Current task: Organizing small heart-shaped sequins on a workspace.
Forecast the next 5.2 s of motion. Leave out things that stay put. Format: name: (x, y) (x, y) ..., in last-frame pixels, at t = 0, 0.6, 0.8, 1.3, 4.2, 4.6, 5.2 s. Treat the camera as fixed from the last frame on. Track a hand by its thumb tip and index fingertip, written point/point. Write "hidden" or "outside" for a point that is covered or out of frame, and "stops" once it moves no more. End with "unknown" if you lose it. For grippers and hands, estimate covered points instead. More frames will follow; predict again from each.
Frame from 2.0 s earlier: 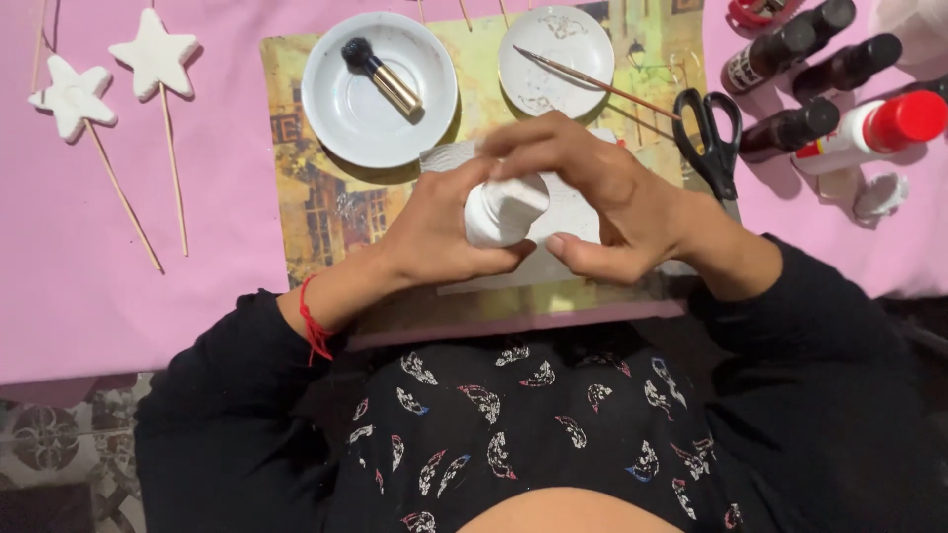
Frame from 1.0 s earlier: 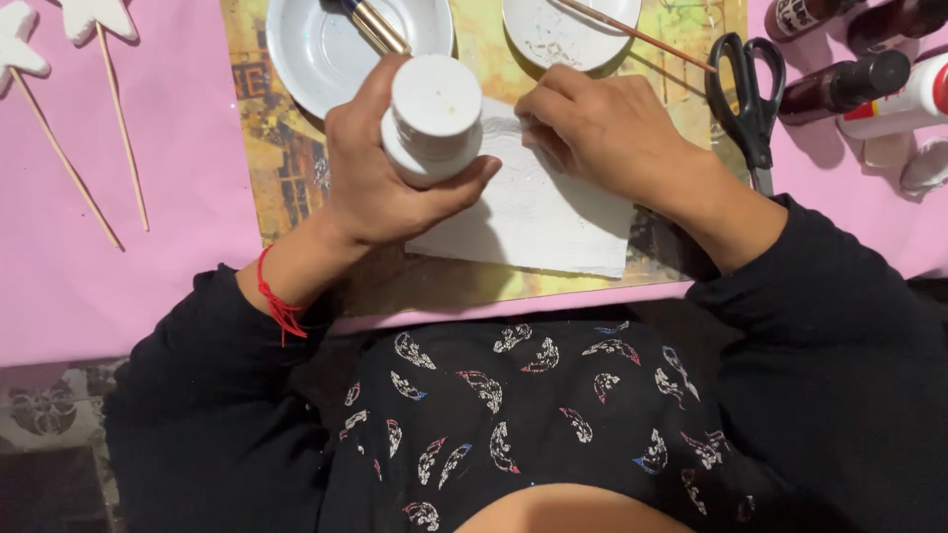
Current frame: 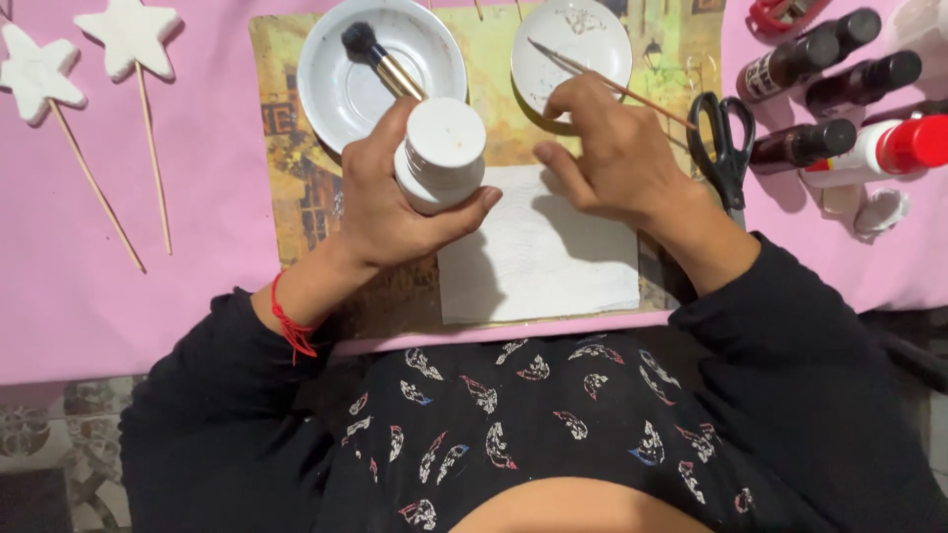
white plastic bottle: (440, 155) (449, 129) (543, 222) (677, 256) hidden hidden hidden
left hand: (491, 194)/(454, 121) (505, 178)/(474, 103) (570, 280)/(554, 204) (659, 298)/(656, 173) (469, 167)/(458, 105) (558, 269)/(494, 110) (565, 328)/(575, 235)
right hand: (541, 135)/(556, 115) (713, 141)/(721, 195) outside/(760, 228) (740, 266)/(729, 244) unknown

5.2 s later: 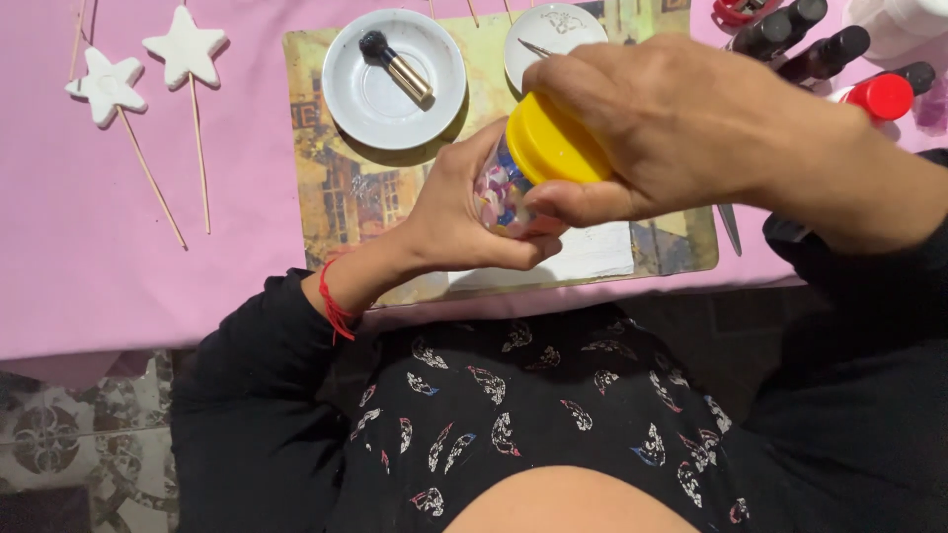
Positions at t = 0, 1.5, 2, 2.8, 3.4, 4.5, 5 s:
clear plastic jar: (515, 187) (515, 308) (432, 211) (317, 124) (285, 120) (475, 132) (530, 124)
yellow jar lid: (560, 141) (556, 333) (553, 109) (419, 44) (452, 57) stops
white bowl with makeup brush: (394, 80) (394, 80) (394, 80) (329, 32) (332, 41) stops
pile of colorful heart sequins: (504, 192) hidden (431, 209) (318, 127) (287, 126) (473, 121) (527, 115)
left hand: (546, 246)/(548, 160) (514, 363)/(538, 318) (463, 252)/(443, 163) (358, 167)/(316, 90) (341, 151)/(278, 98) (510, 169)/(463, 62) (528, 213)/(488, 75)
right hand: (532, 199)/(546, 86) (542, 347)/(516, 332) (559, 48)/(516, 64) outside/(407, 5) outside (579, 15)/outside (565, 56)/(502, 83)

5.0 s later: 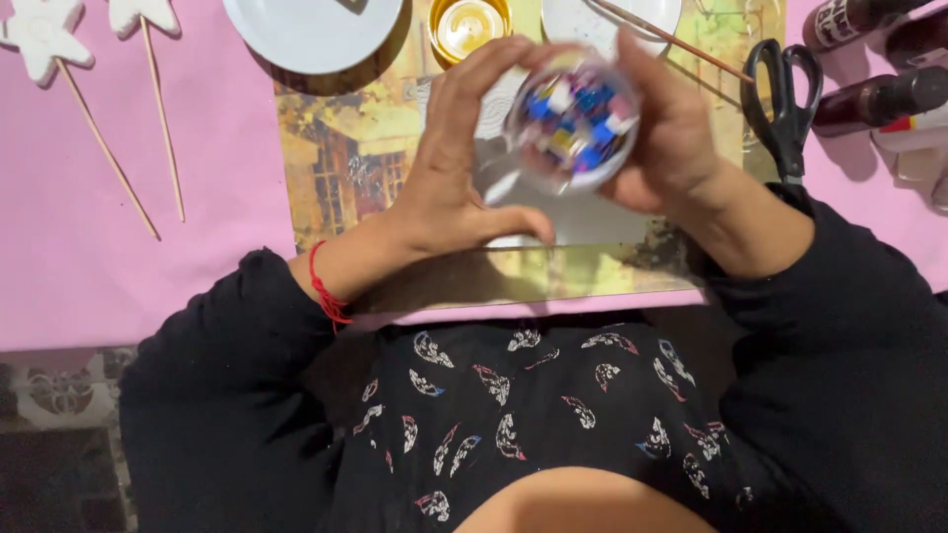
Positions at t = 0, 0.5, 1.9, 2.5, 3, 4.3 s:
clear plastic jar: (572, 123) (623, 103) (625, 100) (607, 140) (757, 37) (738, 39)
pile of colorful heart sequins: (572, 121) (625, 99) (556, 143) (553, 182) stops
left hand: (561, 234)/(522, 56) (551, 221)/(506, 88) (562, 228)/(528, 110) (551, 203)/(536, 117) (556, 135)/(573, 125) (577, 154)/(570, 148)
right hand: (631, 34)/(538, 63) (678, 14)/(575, 51) (662, 58)/(615, 22) (594, 180)/(585, 99) (812, 16)/outside outside

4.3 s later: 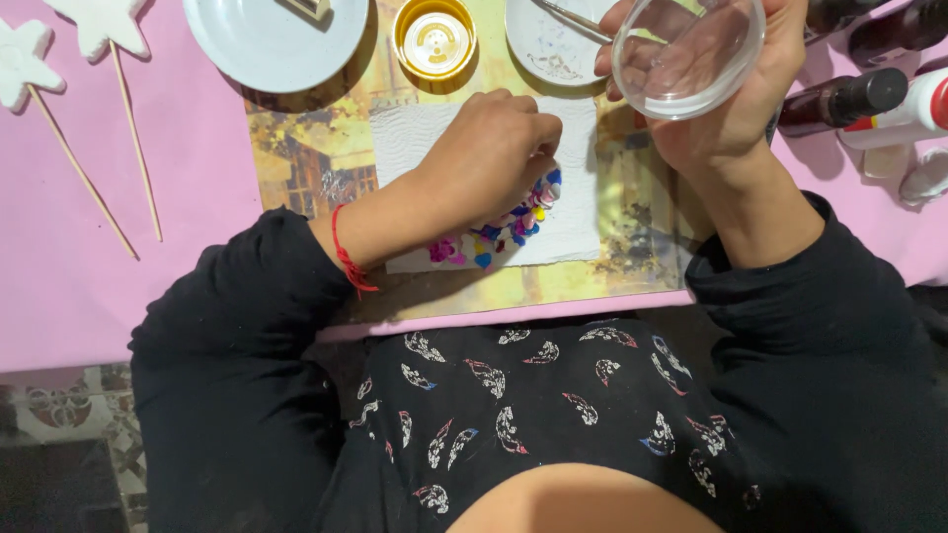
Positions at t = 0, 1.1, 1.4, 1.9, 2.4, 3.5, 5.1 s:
left hand: (544, 162)/(536, 157) (503, 154)/(506, 149) (498, 150)/(496, 156) (492, 162)/(497, 160) (488, 158)/(495, 151) (468, 125)/(465, 126) (466, 55)/(463, 42)

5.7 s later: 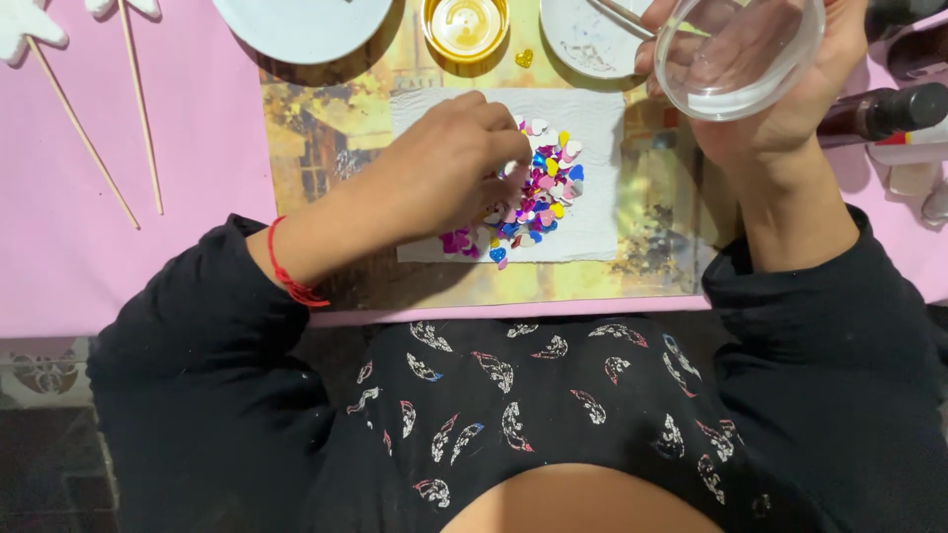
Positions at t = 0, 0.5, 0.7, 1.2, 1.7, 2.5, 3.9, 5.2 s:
clear plastic jar: (738, 47) (742, 47) (742, 49) (742, 49) (742, 40) (745, 40) (742, 46) (753, 26)
gold heart sequin: hidden hidden hidden hidden hidden (504, 100) (499, 47) (499, 47)
left hand: (508, 188)/(510, 172) (487, 165)/(485, 157) (457, 163)/(471, 148) (480, 197)/(500, 188) (475, 202)/(485, 194) (493, 105)/(501, 93) (500, 192)/(504, 177) (557, 205)/(551, 205)

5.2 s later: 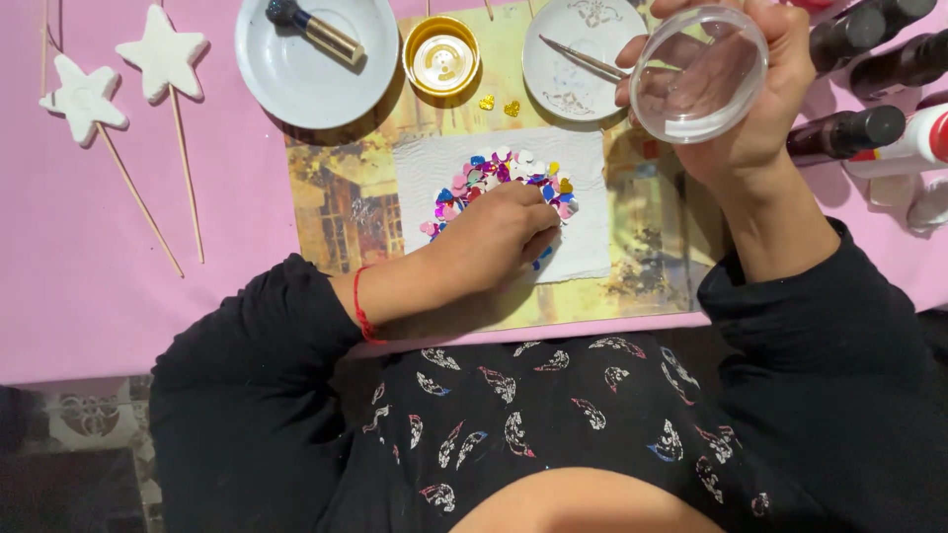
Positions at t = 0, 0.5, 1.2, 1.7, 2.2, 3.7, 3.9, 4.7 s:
gold heart sequin: hidden (534, 172) (489, 111) stops
left hand: (547, 235)/(542, 235) (534, 185)/(538, 192) (484, 110)/(478, 116) (561, 189)/(551, 186) (555, 171)/(548, 167) (533, 188)/(536, 184) (517, 195)/(518, 190) (549, 228)/(551, 215)
right hand: (770, 12)/outside (759, 15)/outside (766, 15)/outside (766, 14)/(671, 6) (756, 17)/(686, 4) (766, 17)/(676, 12) (762, 21)/(678, 13) (782, 28)/(688, 43)

